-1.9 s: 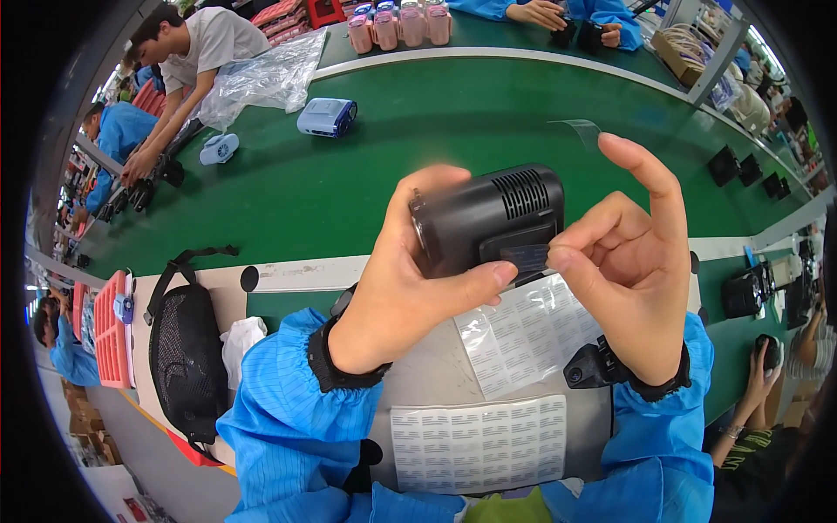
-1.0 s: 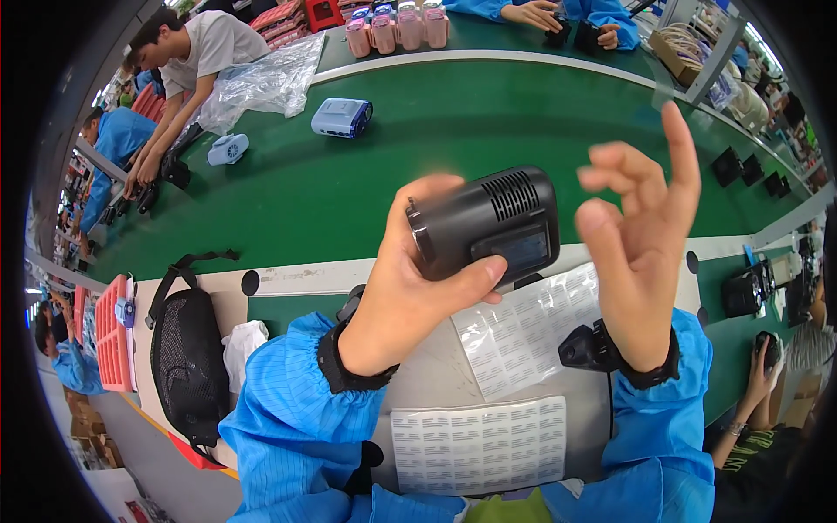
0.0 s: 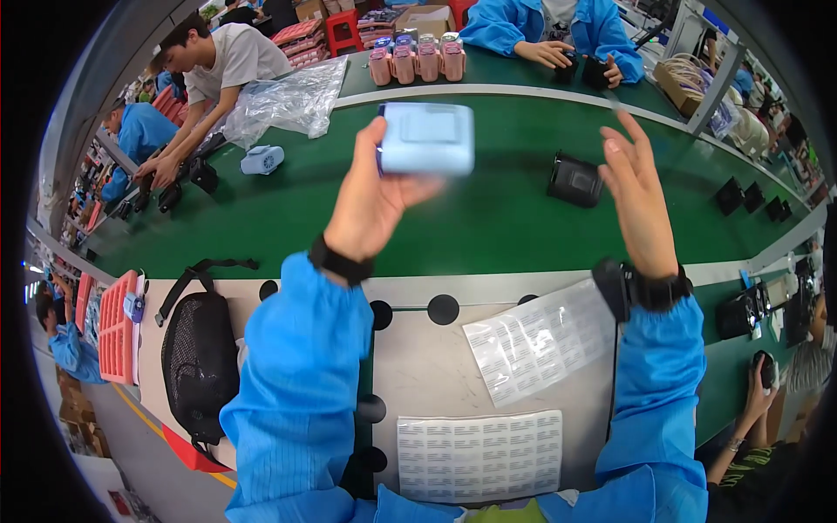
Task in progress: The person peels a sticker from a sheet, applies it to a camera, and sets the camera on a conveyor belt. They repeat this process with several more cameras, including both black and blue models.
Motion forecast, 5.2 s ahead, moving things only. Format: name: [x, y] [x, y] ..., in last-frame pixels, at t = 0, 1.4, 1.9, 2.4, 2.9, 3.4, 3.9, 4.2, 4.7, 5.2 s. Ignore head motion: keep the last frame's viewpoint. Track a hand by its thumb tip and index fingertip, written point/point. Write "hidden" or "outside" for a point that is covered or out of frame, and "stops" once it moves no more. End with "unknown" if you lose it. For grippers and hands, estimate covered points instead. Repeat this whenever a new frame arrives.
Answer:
light blue camera: [426, 140] [500, 275] [497, 275] [498, 269] [510, 272] [524, 198] [494, 212] stops
white sticker sheet: [541, 340] [541, 340] [541, 340] [541, 340] [541, 340] [541, 340] [504, 298] [426, 251] [419, 277] [415, 279]
left hand: [379, 123]/[415, 126] [515, 336]/[447, 213] [505, 347]/[464, 229] [505, 343]/[459, 230] [485, 285]/[453, 213] [495, 285]/[475, 255] [451, 308]/[445, 287] [366, 276]/[364, 252] [402, 317]/[400, 310] [394, 302]/[386, 299]
right hand: [613, 147]/[622, 116] [553, 337]/[569, 324] [548, 332]/[563, 321] [543, 320]/[557, 314] [545, 268]/[586, 179] [530, 199]/[531, 181] [520, 277]/[502, 228] [487, 282]/[486, 268] [462, 308]/[466, 304] [457, 304]/[469, 301]

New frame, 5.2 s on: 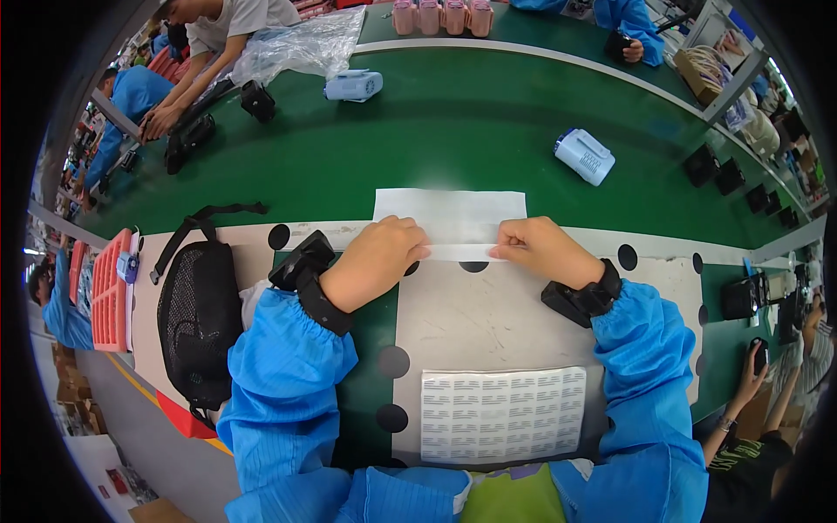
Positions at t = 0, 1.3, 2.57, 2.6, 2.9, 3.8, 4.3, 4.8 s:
light blue camera: [353, 86] [353, 86] [353, 86] [353, 86] [353, 86] [353, 86] [353, 86] [459, 71]
white sticker sheet: [450, 225] [424, 206] [450, 235] [449, 233] [450, 224] [476, 214] [489, 284] [497, 301]
clear sticker: hidden hidden hidden hidden hidden hidden [562, 170] [591, 103]
left hand: [430, 246]/[420, 243] [439, 228]/[442, 206] [451, 224]/[444, 221] [451, 224]/[444, 221] [449, 214]/[441, 214] [465, 222]/[454, 221] [487, 236]/[473, 213] [459, 89]/[446, 55]
right hand: [494, 253]/[505, 250] [504, 245]/[503, 219] [513, 218]/[511, 214] [516, 212]/[514, 206] [526, 201]/[526, 188] [526, 196]/[537, 111] [588, 175]/[601, 95] [635, 139]/[642, 94]

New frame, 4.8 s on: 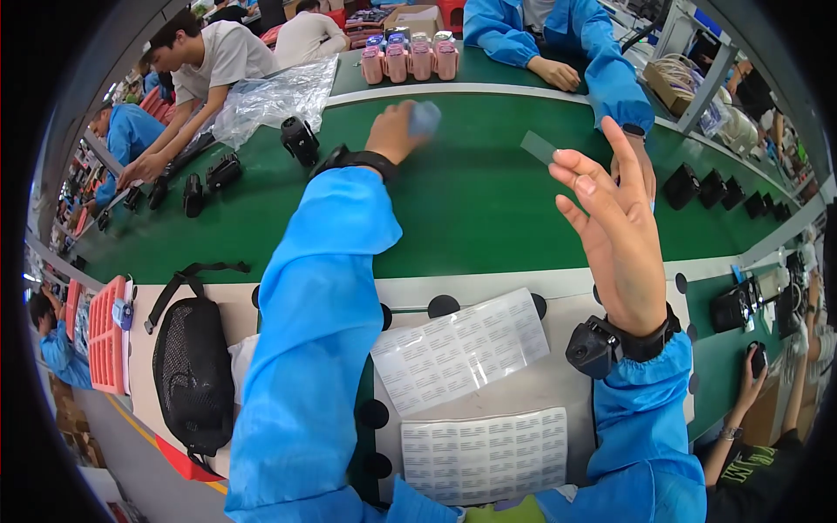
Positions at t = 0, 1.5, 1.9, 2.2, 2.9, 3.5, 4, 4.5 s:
light blue camera: [421, 120] [407, 286] [411, 281] [418, 279] [528, 210] [541, 197] stops
black camera: [299, 140] [299, 140] [299, 140] [299, 140] [299, 140] [383, 135] [483, 286] [522, 237]
clear sticker: hidden [517, 167] [517, 167] [535, 165] hidden hidden [584, 129] hidden
clear sticker: [539, 146] [472, 302] [463, 304] [462, 303] hidden hidden hidden hidden
left hand: [425, 137]/[411, 103] [456, 332]/[408, 228] [452, 322]/[403, 231] [447, 319]/[399, 233] [396, 135]/[362, 136] [373, 134]/[354, 113] [417, 227]/[457, 211] [472, 273]/[464, 197]
right hand: [584, 180]/[597, 124] [501, 311]/[544, 176] [493, 312]/[537, 182] [494, 311]/[548, 192] [529, 207]/[553, 144] [544, 171]/[576, 119] [490, 376]/[580, 149] [572, 207]/[567, 164]

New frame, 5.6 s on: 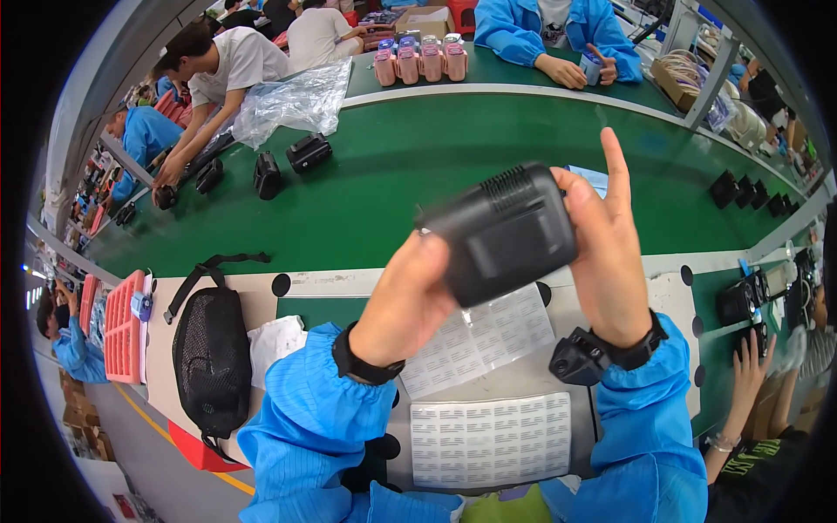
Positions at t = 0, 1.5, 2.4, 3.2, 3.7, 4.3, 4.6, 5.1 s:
black camera: [497, 234] [478, 247] [474, 249] [484, 239] [567, 171] [593, 179] stops
white sticker sheet: [476, 340] [476, 340] [476, 340] [476, 340] [471, 329] [466, 280] [462, 272] [461, 288]
clear sticker: [603, 116] [511, 275] [504, 274] hidden hidden hidden hidden hidden
left hand: [441, 240]/[470, 203] [497, 297]/[446, 200] [495, 290]/[445, 206] [446, 214]/[452, 196] [458, 322]/[452, 298] [449, 263]/[440, 256] [447, 253]/[440, 250] [463, 262]/[450, 252]
right hand: [563, 197]/[591, 138] [534, 279]/[541, 266] [525, 279]/[527, 274] [506, 233]/[491, 177] [567, 163]/[587, 138] [510, 254]/[512, 246] [505, 237]/[505, 226] [497, 264]/[475, 203]

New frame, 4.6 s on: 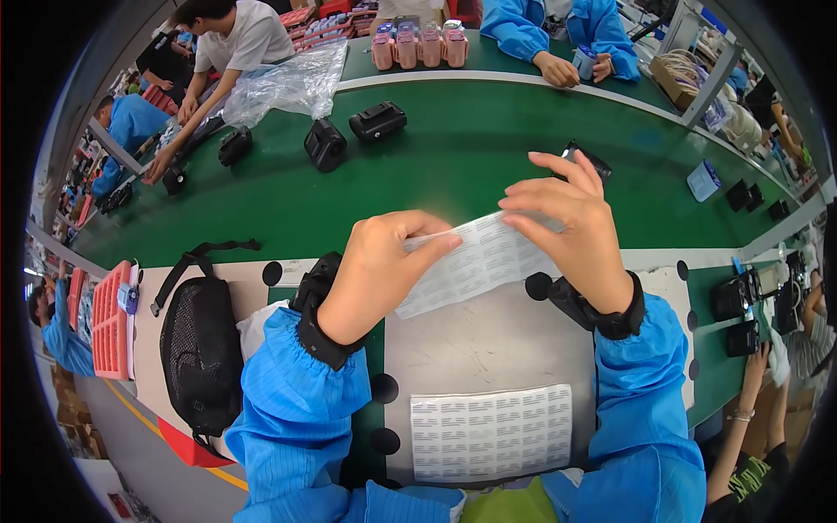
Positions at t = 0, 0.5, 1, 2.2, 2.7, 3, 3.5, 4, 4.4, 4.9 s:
black camera: [377, 122] [377, 122] [377, 122] [417, 116] [506, 283] [494, 282] [507, 215] [476, 232] stops
white sticker sheet: [473, 261] [473, 279] [487, 261] [491, 301] stops
clear sticker: hidden hidden [474, 151] hidden [567, 95] [494, 120] [643, 113] [601, 117] [560, 124] [564, 123]
clear sticker: hidden hidden hidden [591, 128] [586, 123] [584, 119] [579, 114] [525, 249] [507, 259] [502, 260]
left hand: [453, 241]/[444, 238] [469, 251]/[455, 240] [455, 242]/[446, 242] [415, 132]/[406, 103] [468, 206]/[470, 205] [468, 214]/[466, 214] [475, 248]/[483, 198] [424, 199]/[441, 168] [497, 273]/[450, 181] [494, 269]/[445, 186]
right hand: [512, 226]/[512, 215] [504, 254]/[483, 190] [506, 226]/[495, 162] [624, 175]/[661, 100] [492, 302]/[569, 111] [469, 313]/[521, 134] [555, 191]/[628, 130] [563, 244]/[615, 125] [533, 262]/[580, 139] [526, 262]/[580, 144]

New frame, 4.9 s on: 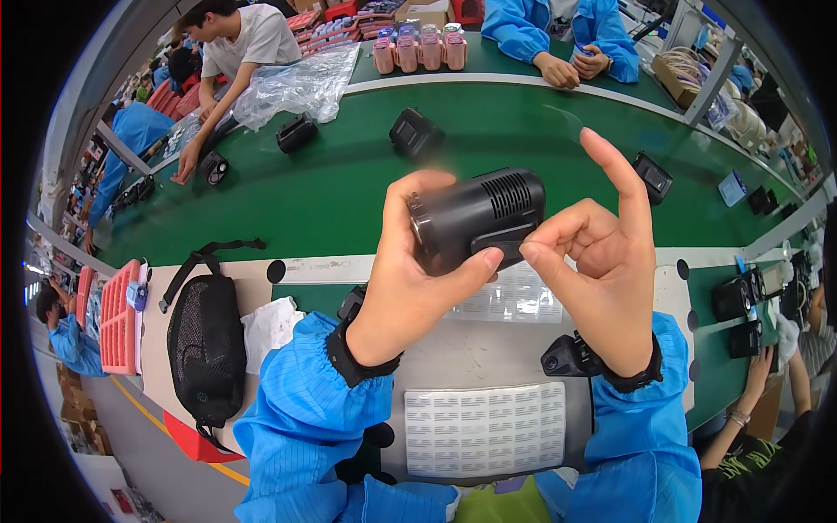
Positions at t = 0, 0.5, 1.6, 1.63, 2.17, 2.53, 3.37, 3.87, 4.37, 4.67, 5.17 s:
black camera: [476, 220] [464, 214] [598, 183] stops
black camera: [416, 133] [416, 133] [442, 126] [433, 122] [481, 262] [496, 249] [478, 307] [480, 332] [484, 320] [481, 319] [478, 308]
clear sticker: [562, 118] [547, 127] hidden hidden hidden hidden [593, 240] [519, 356] [515, 345] [511, 338] [510, 328]
clear sticker: [506, 250] [496, 235] hidden hidden hidden hidden hidden hidden hidden hidden hidden
left hand: [499, 260]/[451, 180] [483, 246]/[434, 177] [458, 145]/[429, 108] [449, 140]/[422, 106] [441, 265]/[431, 174] [503, 309]/[462, 230] [422, 279]/[431, 208] [491, 357]/[441, 240] [487, 341]/[442, 248] [499, 348]/[448, 254] [475, 329]/[439, 255]
right hand: [529, 251]/[579, 138] [519, 239]/[576, 143] [592, 150]/[621, 127] [594, 147]/[623, 124] [496, 261]/[558, 100] [519, 283]/[571, 140] [629, 270]/[637, 207] [546, 360]/[560, 356] [539, 351]/[558, 350] [539, 341]/[557, 345] [534, 330]/[555, 336]

